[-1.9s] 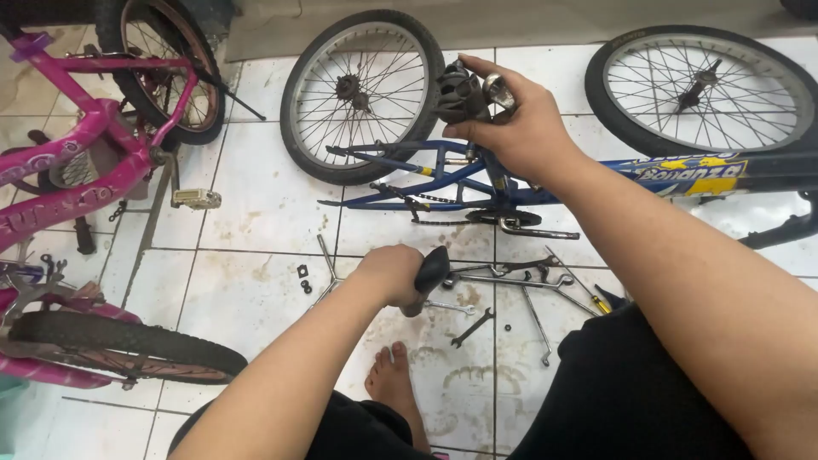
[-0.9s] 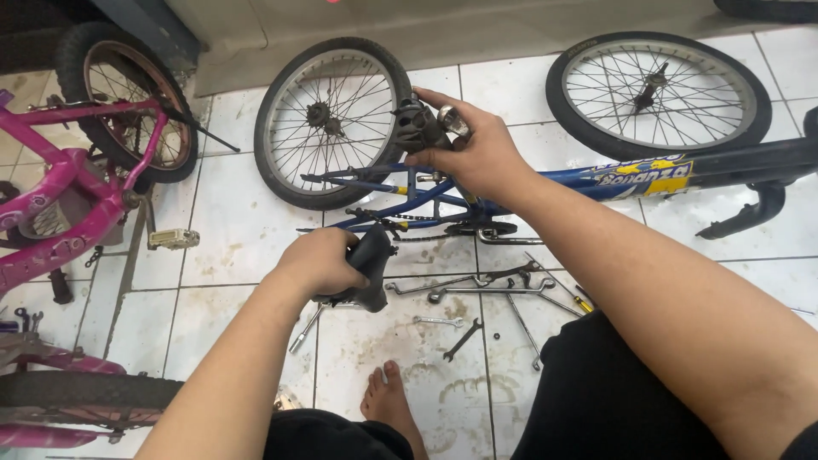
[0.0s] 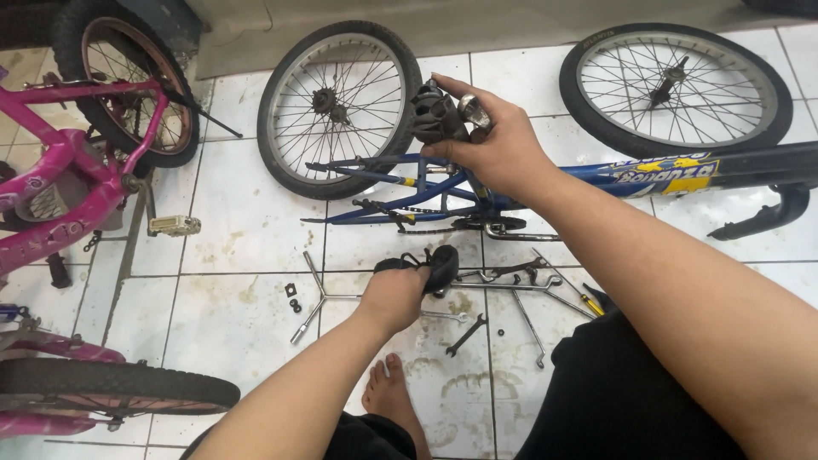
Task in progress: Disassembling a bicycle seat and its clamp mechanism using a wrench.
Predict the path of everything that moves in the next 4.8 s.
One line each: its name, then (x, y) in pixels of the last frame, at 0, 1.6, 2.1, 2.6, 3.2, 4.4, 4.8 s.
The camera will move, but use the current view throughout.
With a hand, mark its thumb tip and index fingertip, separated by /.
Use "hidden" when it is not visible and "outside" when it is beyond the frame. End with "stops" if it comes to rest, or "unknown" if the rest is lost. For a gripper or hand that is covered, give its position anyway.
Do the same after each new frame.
black bicycle saddle: (429, 268) (456, 284) (456, 286) (457, 271) (452, 265) stops
seat clamp bolt and plates: (426, 111) hidden hidden hidden (428, 130) (425, 118) (422, 113)
chrome socket wrench: (474, 111) hidden hidden hidden (483, 126) (472, 115) (473, 113)
left hand: (403, 297)/(420, 286) (433, 276)/(428, 282) (448, 278)/(421, 279) (432, 269)/(420, 271) (426, 258)/(405, 265) (455, 157)/(406, 124) (445, 133)/(418, 120)
right hand: (425, 154)/(435, 80) (434, 147)/(447, 135) unknown

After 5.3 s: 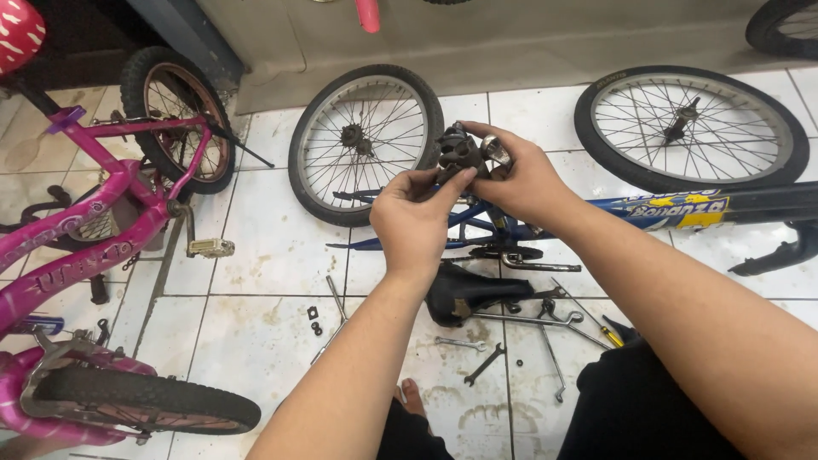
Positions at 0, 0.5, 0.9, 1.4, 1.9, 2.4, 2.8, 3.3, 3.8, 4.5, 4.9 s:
seat clamp bolt and plates: (450, 151) (451, 144) (400, 147) (449, 141) (448, 149) (449, 145) (446, 134) (444, 135) (444, 130) stops
left hand: (468, 171)/(441, 168) (472, 195)/(448, 184) (403, 133)/(402, 128) (444, 95)/(448, 125) (468, 108)/(474, 133) (463, 109)/(474, 128) (453, 94)/(471, 128) (455, 98)/(453, 131) (464, 84)/(474, 114) (467, 95)/(475, 122) (461, 92)/(468, 119)

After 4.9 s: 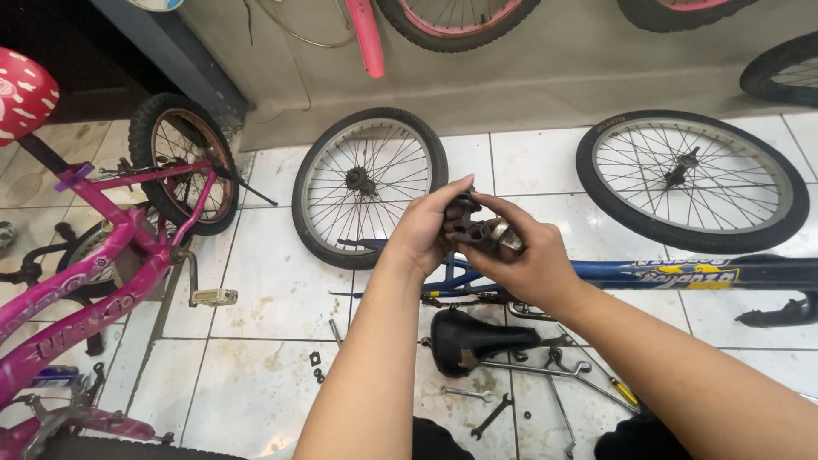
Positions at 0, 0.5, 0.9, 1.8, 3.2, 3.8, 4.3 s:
seat clamp bolt and plates: (460, 208) (450, 195) (428, 191) (408, 203) (432, 228) (431, 249) (436, 274)
left hand: (473, 175)/(479, 197) (448, 163)/(466, 179) (422, 162)/(442, 178) (399, 175)/(419, 183) (421, 195)/(446, 200) (419, 220)/(447, 225) (422, 254)/(452, 249)
right hand: (464, 251)/(476, 200) (462, 259)/(469, 208) (463, 261)/(473, 207) (467, 260)/(477, 208) (474, 258)/(477, 225) stops

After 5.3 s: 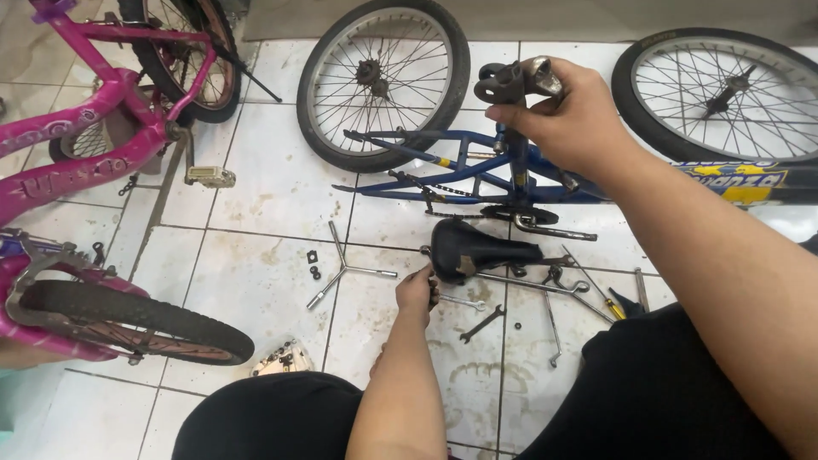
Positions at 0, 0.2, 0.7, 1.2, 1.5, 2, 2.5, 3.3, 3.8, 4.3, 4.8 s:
black bicycle saddle: (473, 250) (473, 250) (482, 250) (465, 245) (446, 242) (402, 264) (398, 255) (479, 239) (454, 252) (440, 241) (441, 243)
seat clamp bolt and plates: (432, 291) (441, 290) (454, 286) hidden hidden hidden hidden hidden hidden (477, 249) (450, 228)
left hand: (432, 264)/(433, 272) (441, 261)/(439, 264) (459, 254)/(456, 261) (449, 255)/(437, 254) (434, 255)/(424, 258) (390, 277)/(391, 290) (390, 269)/(387, 282) (492, 271)/(491, 273) (487, 288)/(499, 291) (492, 250)/(485, 250) (459, 225)/(457, 230)
right hand: (491, 114)/(502, 88) (495, 117)/(504, 89) (493, 119)/(501, 91) (490, 114)/(501, 89) (489, 113)/(498, 89) (488, 113)/(499, 90) (489, 111)/(502, 91) (488, 110)/(506, 91) (489, 115)/(501, 86) (496, 130)/(505, 99) (493, 130)/(502, 93)

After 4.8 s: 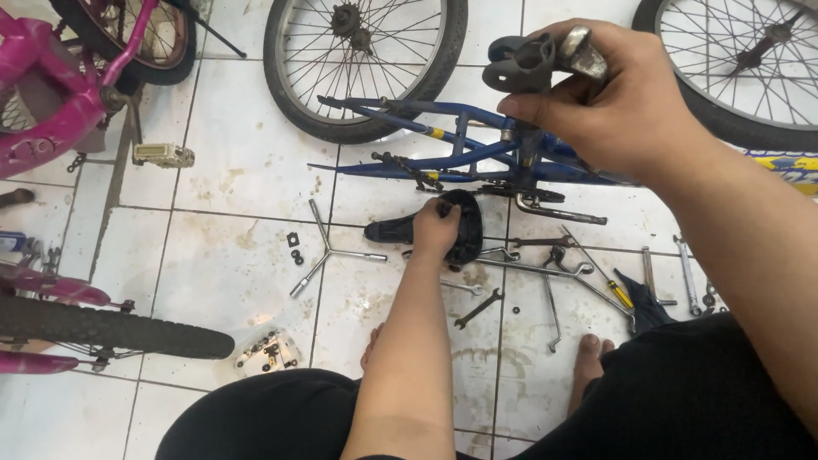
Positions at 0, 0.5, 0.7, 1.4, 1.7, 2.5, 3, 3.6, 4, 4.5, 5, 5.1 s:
seat clamp bolt and plates: (445, 208) (458, 224) (458, 229) (468, 241) (468, 241) hidden hidden hidden hidden hidden hidden hidden
dark metal seat clamp bracket: (519, 65) (520, 65) (522, 65) (533, 69) (533, 70) (510, 57) (506, 63) (509, 60) (508, 69) (512, 63) (512, 51) (512, 48)
chrome socket wrench: (582, 54) (584, 54) (586, 53) (597, 59) (597, 59) (575, 43) (567, 55) (553, 65) (552, 74) (554, 74) (557, 63) (558, 64)
left hand: (454, 206)/(452, 210) (451, 234)/(456, 208) (457, 241)/(455, 212) (486, 265)/(440, 220) (478, 266)/(442, 221) (456, 79)/(437, 45) (521, 113)/(478, 8) (541, 89)/(541, 30) (540, 95)/(544, 32) (510, 93)/(516, 32) (513, 78)/(473, 56) (527, 82)/(479, 63)
right hand: (506, 109)/(519, 58) (506, 110)/(522, 58) (509, 111)/(523, 58) (518, 114)/(532, 62) (519, 114)/(530, 61) (496, 109)/(507, 48) (495, 117)/(507, 70) (505, 114)/(516, 102) (502, 119)/(519, 114) (507, 114)/(510, 102) (504, 98)/(509, 91) (503, 95)/(511, 93)

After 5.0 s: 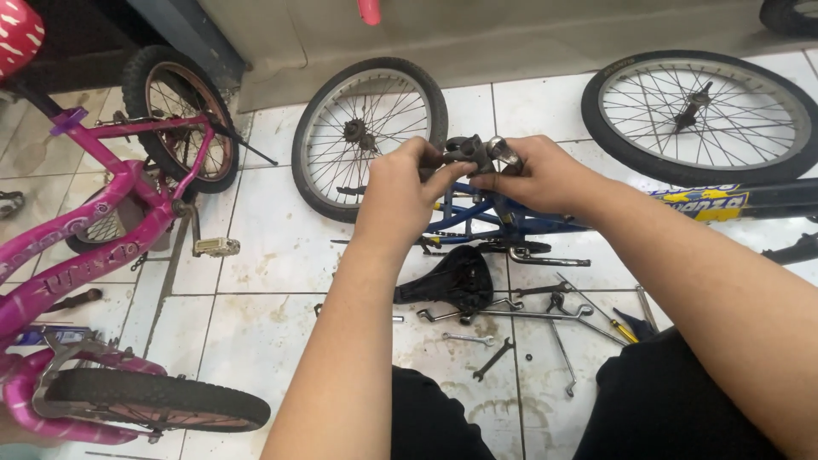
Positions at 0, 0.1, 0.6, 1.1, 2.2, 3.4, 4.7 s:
left hand: (469, 168)/(443, 157) (478, 170)/(447, 161) (481, 163)/(455, 164) (482, 160)/(454, 164) (483, 150)/(482, 132) (492, 145)/(479, 122) (480, 164)/(467, 135)
right hand: (471, 179)/(475, 174) (470, 178)/(477, 175) (472, 176)/(485, 178) (473, 176)/(485, 179) (473, 177)/(480, 175) (475, 172)/(472, 156) (476, 190)/(477, 180)

